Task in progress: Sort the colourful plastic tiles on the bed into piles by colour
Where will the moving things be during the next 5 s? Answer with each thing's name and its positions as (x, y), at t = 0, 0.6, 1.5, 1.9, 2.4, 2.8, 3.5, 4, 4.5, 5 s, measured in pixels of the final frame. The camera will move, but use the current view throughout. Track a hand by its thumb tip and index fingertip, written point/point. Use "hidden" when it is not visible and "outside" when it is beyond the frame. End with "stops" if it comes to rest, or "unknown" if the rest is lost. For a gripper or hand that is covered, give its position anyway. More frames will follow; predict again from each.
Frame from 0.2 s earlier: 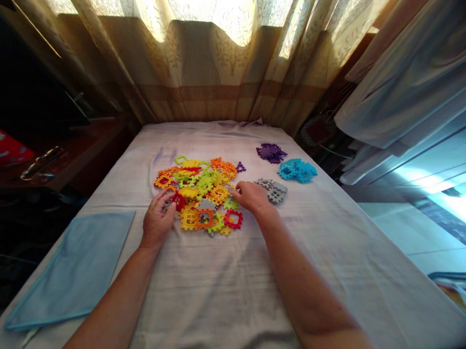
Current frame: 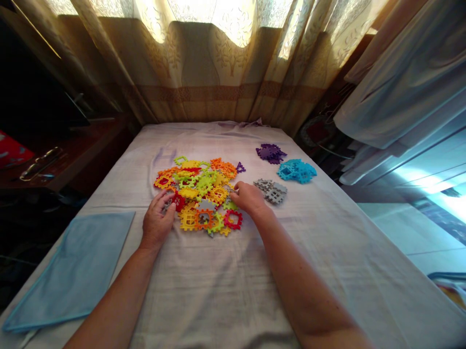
grey plastic tile: (232, 191) (272, 181) hidden hidden hidden hidden hidden hidden hidden hidden
solid grey square tile: (206, 205) (206, 205) (206, 204) (210, 205) (222, 190) (256, 181) (284, 196) stops
small grey tile: hidden hidden hidden (208, 231) (208, 231) (208, 231) (208, 231) (200, 223) (198, 223) (217, 203)
orange square frame tile: (204, 219) (204, 219) (204, 219) (209, 216) (217, 206) (217, 206) (217, 206) hidden hidden hidden
left hand: (173, 203)/(174, 195) (173, 203)/(174, 195) (174, 203)/(175, 195) (173, 203)/(175, 195) (174, 203)/(175, 195) (174, 203)/(175, 195) (179, 205)/(178, 195) (191, 215)/(191, 201) (159, 200)/(163, 194) (162, 200)/(164, 194)
right hand: (232, 193)/(235, 190) (276, 180)/(274, 180) (203, 212)/(202, 200) (210, 209)/(212, 202) (221, 192)/(229, 193) (257, 175)/(260, 180) (281, 180)/(281, 182) (212, 225)/(205, 230) (202, 231)/(205, 220) (218, 207)/(217, 201)

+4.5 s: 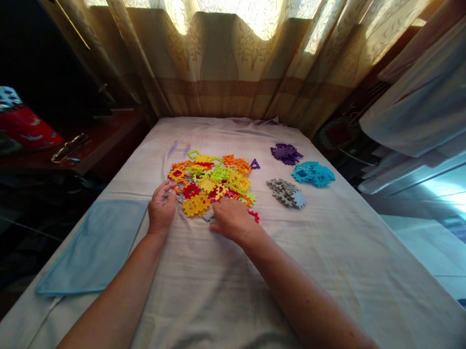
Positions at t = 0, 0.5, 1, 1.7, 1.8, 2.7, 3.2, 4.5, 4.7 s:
small grey tile: (209, 217) (230, 199) (289, 191) hidden hidden hidden hidden hidden hidden
grey square tile: hidden hidden hidden hidden hidden (287, 185) (273, 195) stops
grey toothed tile: (178, 197) (178, 197) (178, 197) (178, 197) (178, 197) (178, 197) (174, 200) (211, 213) (257, 182)
left hand: (173, 191)/(176, 186) (176, 192)/(177, 185) (196, 201)/(197, 192) (201, 206)/(202, 199) (200, 206)/(202, 199) (207, 213)/(210, 206) (164, 198)/(168, 192) (207, 214)/(210, 208) (207, 214)/(204, 195)
right hand: (213, 225)/(216, 215) (230, 203)/(229, 198) (291, 193)/(291, 188) (237, 169)/(233, 167) (234, 169)/(232, 167) (293, 179)/(292, 178) (297, 183)/(292, 182) (215, 208)/(213, 207) (261, 187)/(259, 184)

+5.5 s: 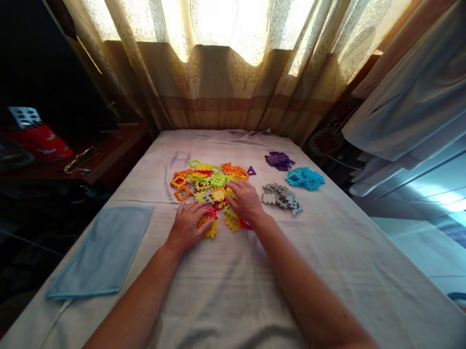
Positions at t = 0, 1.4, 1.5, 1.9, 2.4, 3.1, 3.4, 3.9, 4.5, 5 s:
grey lattice tile: (208, 196) (207, 191) (209, 189) (275, 182) (274, 187) hidden hidden hidden hidden hidden
grey window tile: hidden hidden hidden hidden (191, 186) (188, 183) (187, 181) (248, 183) (269, 190) hidden
left hand: (210, 220)/(210, 213) (202, 213)/(205, 210) (203, 213)/(206, 209) (188, 204)/(189, 198) (185, 204)/(186, 196) (179, 205)/(178, 196) (179, 205)/(177, 196) (178, 205)/(176, 197) (217, 225)/(217, 209) (225, 224)/(226, 210)
right hand: (228, 195)/(226, 185) (211, 194)/(212, 197) (215, 188)/(215, 190) (282, 179)/(280, 179) (276, 179)/(275, 178) (189, 193)/(187, 190) (185, 191)/(186, 187) (243, 185)/(245, 179) (272, 196)/(275, 187) (258, 176)/(254, 171)

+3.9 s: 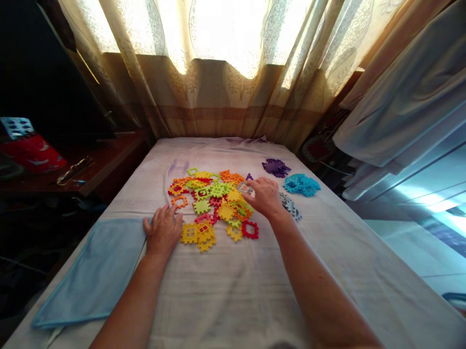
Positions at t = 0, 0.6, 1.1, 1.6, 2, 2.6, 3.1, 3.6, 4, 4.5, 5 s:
grey window tile: (248, 191) (269, 197) hidden hidden hidden hidden hidden hidden hidden hidden hidden
purple triangular tile: (249, 177) (249, 177) (249, 177) (250, 179) (270, 166) hidden hidden hidden hidden hidden hidden
pile of grey tiles: (288, 206) (288, 206) (288, 206) (288, 206) (288, 206) (288, 206) (274, 194) (268, 188) (256, 176) (250, 173) (240, 160)
left hand: (178, 215)/(176, 206) (219, 235)/(218, 218) (227, 233)/(227, 219) (226, 234)/(227, 219) (224, 234)/(228, 220) (224, 233)/(227, 219) (246, 196)/(247, 187) (241, 186)/(241, 183) (235, 188)/(234, 184) stops
right hand: (243, 194)/(245, 187) (272, 204)/(275, 194) (258, 184)/(253, 178) (253, 181)/(250, 180) (272, 167)/(272, 167) (275, 181)/(278, 173) (263, 210)/(270, 191) (259, 203)/(266, 187) (252, 186)/(259, 175) (244, 189)/(252, 174) (237, 165)/(243, 157)

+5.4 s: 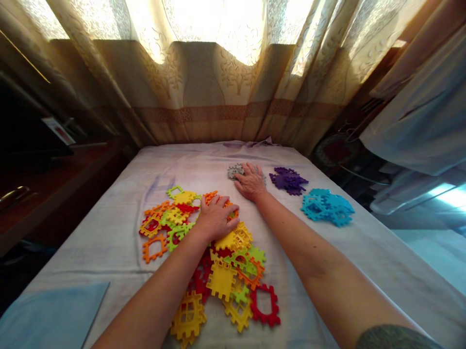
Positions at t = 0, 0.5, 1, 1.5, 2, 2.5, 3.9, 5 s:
pile of grey tiles: (240, 173) (248, 180) stops
small lime green tile: hidden hidden hidden hidden hidden hidden (235, 276) (292, 248)
left hand: (238, 218)/(238, 209) (237, 215)/(235, 203) (220, 310)/(220, 271) (203, 327)/(201, 285) (202, 320)/(196, 278) (202, 319)/(200, 282) (207, 326)/(203, 289) (196, 323)/(194, 287)
right hand: (234, 182)/(232, 175) (248, 215)/(246, 204) (248, 279)/(248, 257) (269, 282)/(256, 276) (255, 297)/(246, 275) (236, 318)/(227, 305) (232, 282)/(230, 276) (295, 253)/(289, 246)

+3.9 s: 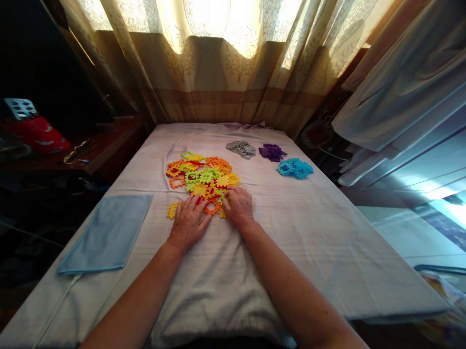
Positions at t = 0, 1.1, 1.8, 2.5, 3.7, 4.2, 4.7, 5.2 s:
small lime green tile: (226, 197) (264, 187) (263, 186) (262, 185) hidden hidden hidden hidden
solid lime green tile: (238, 191) (238, 191) (246, 190) (269, 186) hidden hidden hidden hidden
lime green frame tile: hidden (227, 201) (227, 201) (227, 201) (269, 187) stops
left hand: (209, 215)/(207, 201) (203, 210)/(203, 198) (195, 204)/(195, 194) (195, 203)/(195, 194) (228, 225)/(234, 213) (231, 218)/(234, 201) (181, 189)/(182, 183) (181, 188)/(183, 185)
right hand: (225, 199)/(223, 197) (265, 189)/(263, 187) (248, 195)/(249, 190) (266, 189)/(266, 187) (267, 190)/(272, 185) (261, 188)/(259, 183) (213, 183)/(211, 178) (213, 182)/(213, 173)

